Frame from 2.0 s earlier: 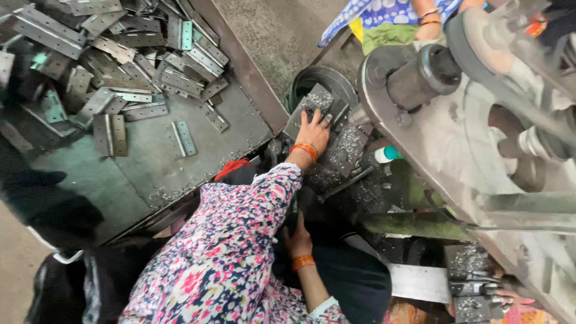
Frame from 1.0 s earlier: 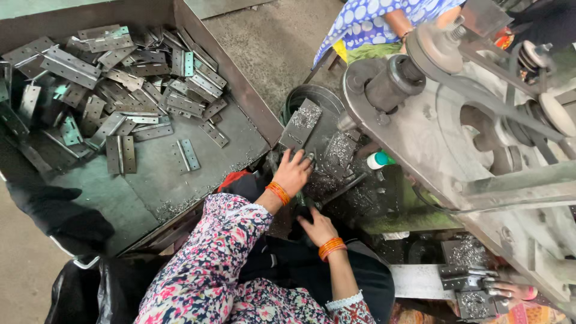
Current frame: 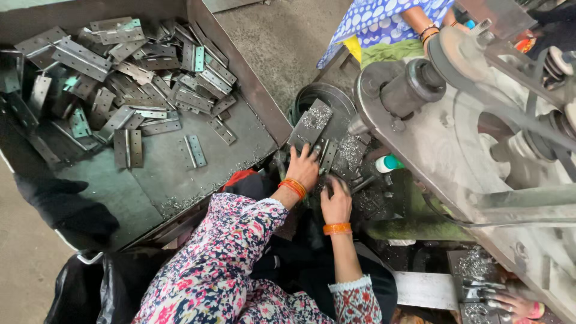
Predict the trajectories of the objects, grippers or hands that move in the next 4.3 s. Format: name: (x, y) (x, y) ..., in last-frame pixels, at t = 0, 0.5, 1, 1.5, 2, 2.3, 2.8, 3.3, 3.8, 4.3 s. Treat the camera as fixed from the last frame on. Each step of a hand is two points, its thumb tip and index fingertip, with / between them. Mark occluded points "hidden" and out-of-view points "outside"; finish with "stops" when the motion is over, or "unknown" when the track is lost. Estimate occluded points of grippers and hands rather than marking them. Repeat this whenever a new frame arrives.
steel hinge: (327, 156) (326, 142) (328, 145) (328, 135) (335, 129) (331, 122) (336, 122) stops
steel hinge: (191, 152) (191, 152) (191, 152) (191, 152) (191, 152) (191, 152) (191, 152) (194, 149) (222, 161) (324, 156)
bent metal lever with black grip: (307, 201) (309, 201) (308, 207) (301, 208) (300, 210) (305, 200) (301, 200) (295, 194) (298, 193) (307, 200)
left hand: (315, 169)/(314, 163) (321, 156)/(319, 152) (319, 162)/(318, 157) (319, 154)/(318, 150) (319, 149)/(320, 144) (320, 146)/(319, 142) (285, 143)/(287, 129) (200, 163)/(195, 147) (215, 163)/(210, 143) (309, 159)/(315, 146)
right hand: (323, 189)/(328, 177) (304, 225)/(319, 204) (298, 232)/(316, 210) (294, 235)/(311, 213) (288, 235)/(305, 213) (301, 228)/(315, 206) (292, 236)/(309, 212) (299, 230)/(312, 208) stops

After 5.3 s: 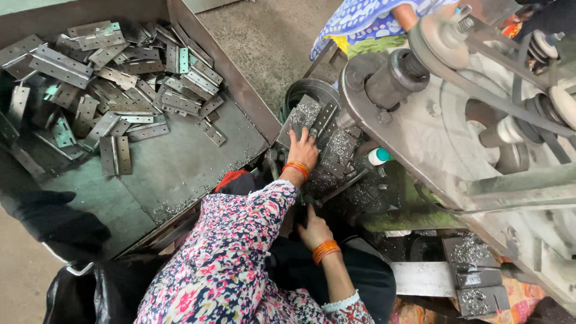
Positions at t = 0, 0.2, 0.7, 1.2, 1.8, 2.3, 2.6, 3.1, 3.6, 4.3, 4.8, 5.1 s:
steel hinge: (316, 137) (320, 134) (320, 133) (320, 130) (323, 127) (322, 126) (322, 126) (326, 122) (309, 159) (333, 167) (312, 154) (315, 139)
bent metal lever with black grip: (303, 198) (300, 201) (301, 196) (297, 201) (301, 197) (295, 206) (301, 199) stops
left hand: (313, 152)/(312, 147) (315, 150)/(312, 144) (307, 152)/(308, 149) (310, 148)/(310, 143) (310, 146)/(309, 141) (310, 144)/(311, 139) (312, 143)/(313, 137) (314, 141)/(315, 135) (295, 179)/(296, 171) (313, 160)/(318, 154) (301, 171)/(303, 161) (306, 156)/(306, 150)
right hand: (298, 226)/(312, 202) (292, 230)/(309, 208) (298, 225)/(311, 204) (291, 232)/(307, 209) (295, 225)/(309, 202) (287, 232)/(302, 211) (298, 223)/(309, 203) (289, 229)/(305, 208) (296, 223)/(310, 201) (339, 173)/(346, 166) (310, 187)/(319, 169) (295, 228)/(308, 207)

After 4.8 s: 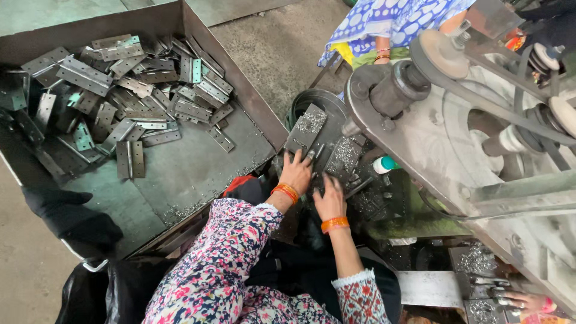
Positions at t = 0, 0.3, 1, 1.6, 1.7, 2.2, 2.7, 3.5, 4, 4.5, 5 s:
steel hinge: (318, 157) (320, 144) (327, 136) (327, 134) (326, 133) (330, 128) stops
steel hinge: (131, 159) (131, 159) (131, 159) (131, 159) (131, 159) (131, 159) (131, 159) (128, 143) (217, 163) (223, 158) (323, 164)
steel hinge: (119, 134) (119, 134) (119, 134) (119, 134) (119, 134) (119, 134) (119, 134) (177, 160) (208, 175) (214, 173) (219, 171)
steel hinge: (161, 136) (161, 136) (161, 136) (161, 136) (161, 136) (161, 136) (161, 136) (161, 136) (233, 159) (240, 160) (240, 160)
bent metal lever with black grip: (306, 204) (306, 203) (301, 209) (299, 211) (300, 209) (298, 209) (292, 194) (293, 190) (293, 193) (296, 196) (308, 204)
left hand: (307, 175)/(309, 165) (312, 160)/(311, 155) (316, 152)/(316, 148) (317, 149)/(317, 145) (315, 152)/(316, 147) (319, 146)/(318, 142) (266, 142)/(267, 132) (145, 137)/(147, 122) (221, 178)/(228, 164) (217, 164)/(220, 147) (313, 160)/(319, 148)
right hand: (316, 190)/(325, 173) (301, 231)/(314, 210) (291, 236)/(308, 214) (291, 240)/(306, 216) (291, 237)/(307, 213) (289, 237)/(304, 215) (302, 227)/(312, 206) (308, 226)/(316, 203) (306, 226)/(314, 204) (305, 229)/(314, 206) (308, 231)/(317, 207)

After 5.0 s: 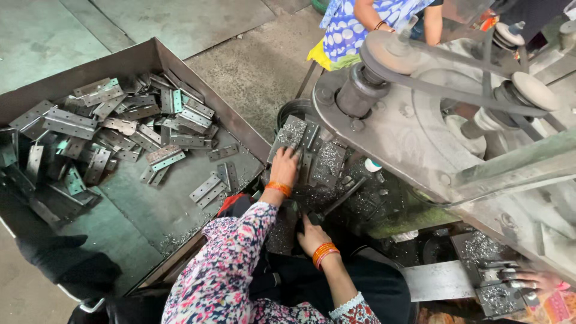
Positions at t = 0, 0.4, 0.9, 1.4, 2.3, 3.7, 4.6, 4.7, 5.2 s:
steel hinge: (303, 167) (305, 161) (305, 158) (305, 148) (304, 148) (306, 142) (306, 139) (307, 137) (312, 134)
bent metal lever with black grip: (296, 208) (298, 206) (296, 214) (300, 205) (294, 218) (302, 207) (292, 220) stops
left hand: (295, 164)/(300, 152) (298, 172)/(299, 168) (299, 166)/(300, 164) (298, 168)/(298, 164) (298, 165)/(298, 162) (301, 164)/(300, 157) (301, 162)/(301, 154) (299, 162)/(299, 156) (303, 155)/(304, 148)
right hand: (299, 234)/(306, 209) (299, 232)/(305, 208) (296, 243)/(306, 220) (301, 232)/(310, 211) (291, 246)/(303, 224) (303, 233)/(312, 211) (288, 243)/(300, 223) stops

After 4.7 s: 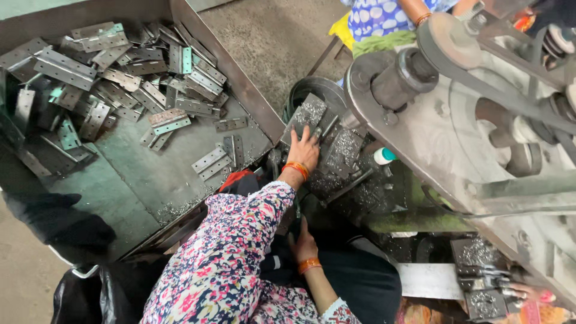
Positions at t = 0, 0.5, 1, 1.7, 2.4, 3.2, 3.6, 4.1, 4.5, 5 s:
steel hinge: (328, 128) (333, 125) (327, 133) (318, 163) (319, 156) (321, 141) (323, 142) (325, 137) (325, 129) (326, 126)
bent metal lever with black grip: (298, 208) (300, 210) (308, 202) (306, 201) (305, 203) (303, 206) (306, 202) (307, 200) (299, 204) (297, 208)
left hand: (314, 153)/(314, 146) (319, 145)/(321, 138) (316, 155)/(316, 148) (313, 169)/(316, 161) (302, 154)/(307, 135) (311, 160)/(312, 152) (313, 159)/(313, 153) (315, 154)/(315, 149) (315, 149)/(315, 144) (316, 144)/(316, 140)
right hand: (291, 237)/(306, 218) (291, 237)/(306, 218) (304, 227)/(316, 209) (304, 222)/(314, 205) (331, 171)/(333, 162) (294, 235)/(311, 214) (301, 230)/(316, 207) (304, 229)/(318, 206) (292, 234)/(307, 212) (288, 237)/(303, 214)

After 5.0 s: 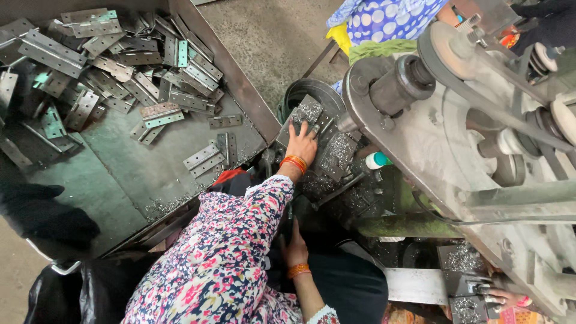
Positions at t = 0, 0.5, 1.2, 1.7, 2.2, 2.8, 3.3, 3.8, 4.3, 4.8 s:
steel hinge: (203, 159) (203, 159) (203, 159) (215, 149) (313, 147) (314, 147) (316, 138) (316, 144) (322, 136) (325, 129)
bent metal lever with black grip: (290, 209) (298, 201) (286, 192) (287, 191) (299, 200) (300, 202) (300, 202) (293, 211) stops
left hand: (312, 146)/(312, 141) (314, 144)/(314, 139) (230, 149)/(232, 135) (207, 155)/(205, 136) (305, 146)/(308, 133) (308, 162)/(306, 159) (312, 157)/(310, 154) (305, 164)/(306, 157) (309, 152)/(310, 147) (313, 146)/(313, 142)
right hand: (280, 238)/(296, 216) (294, 227)/(307, 206) (293, 227)/(304, 206) (294, 226)/(307, 205) (295, 227)/(307, 207) (294, 229)/(308, 206) (294, 230)/(310, 205) (285, 241)/(301, 219) (282, 238)/(300, 217) (283, 237)/(300, 214)

